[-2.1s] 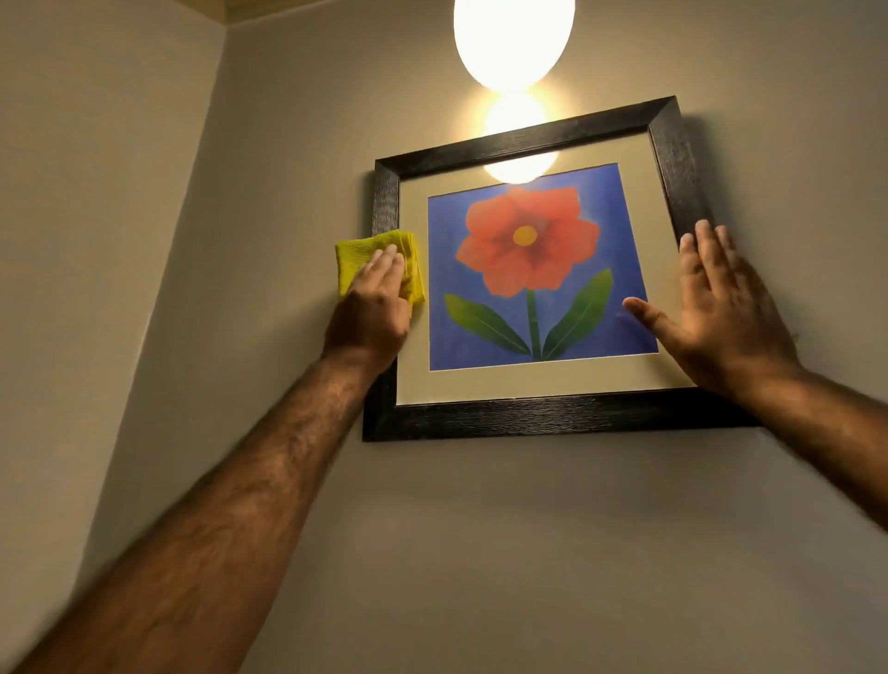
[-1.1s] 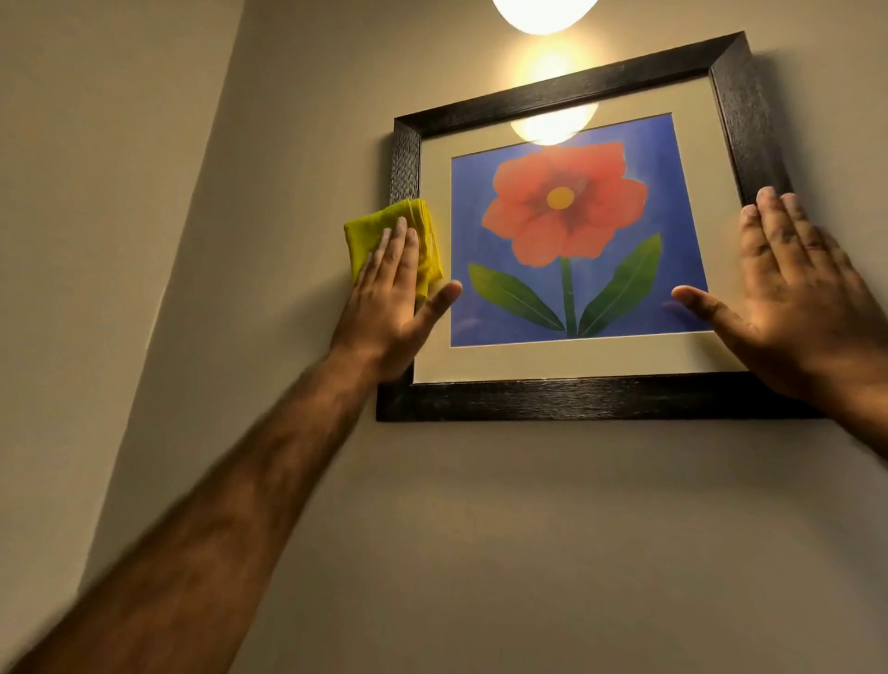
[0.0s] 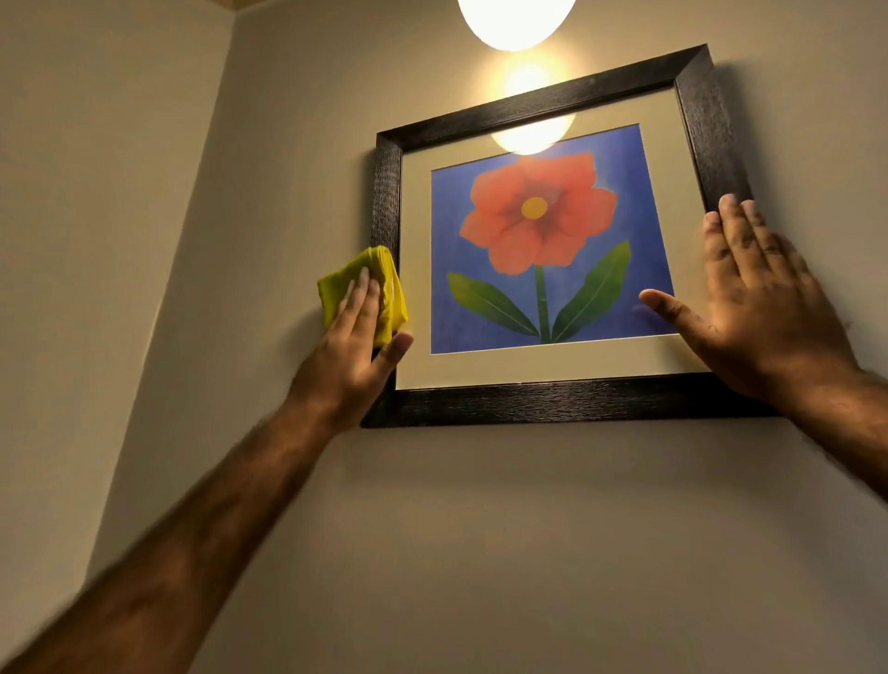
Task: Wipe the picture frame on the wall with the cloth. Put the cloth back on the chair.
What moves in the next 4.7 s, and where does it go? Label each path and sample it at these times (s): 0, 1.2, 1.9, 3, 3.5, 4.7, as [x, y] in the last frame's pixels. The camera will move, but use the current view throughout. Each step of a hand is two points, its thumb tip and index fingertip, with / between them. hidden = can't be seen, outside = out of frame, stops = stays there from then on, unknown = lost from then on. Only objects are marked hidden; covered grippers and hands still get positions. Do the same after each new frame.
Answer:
folded yellow cloth: [364, 293] [359, 365] [369, 240] [327, 319] [129, 498] hidden
left hand: [405, 343]/[372, 285] [417, 434]/[377, 352] [406, 247]/[385, 235] [302, 308]/[296, 307] [100, 478]/[106, 474] unknown
right hand: [653, 292]/[724, 212] [652, 292]/[726, 212] [651, 293]/[725, 211] [585, 290]/[646, 217] [118, 494]/[174, 490] unknown

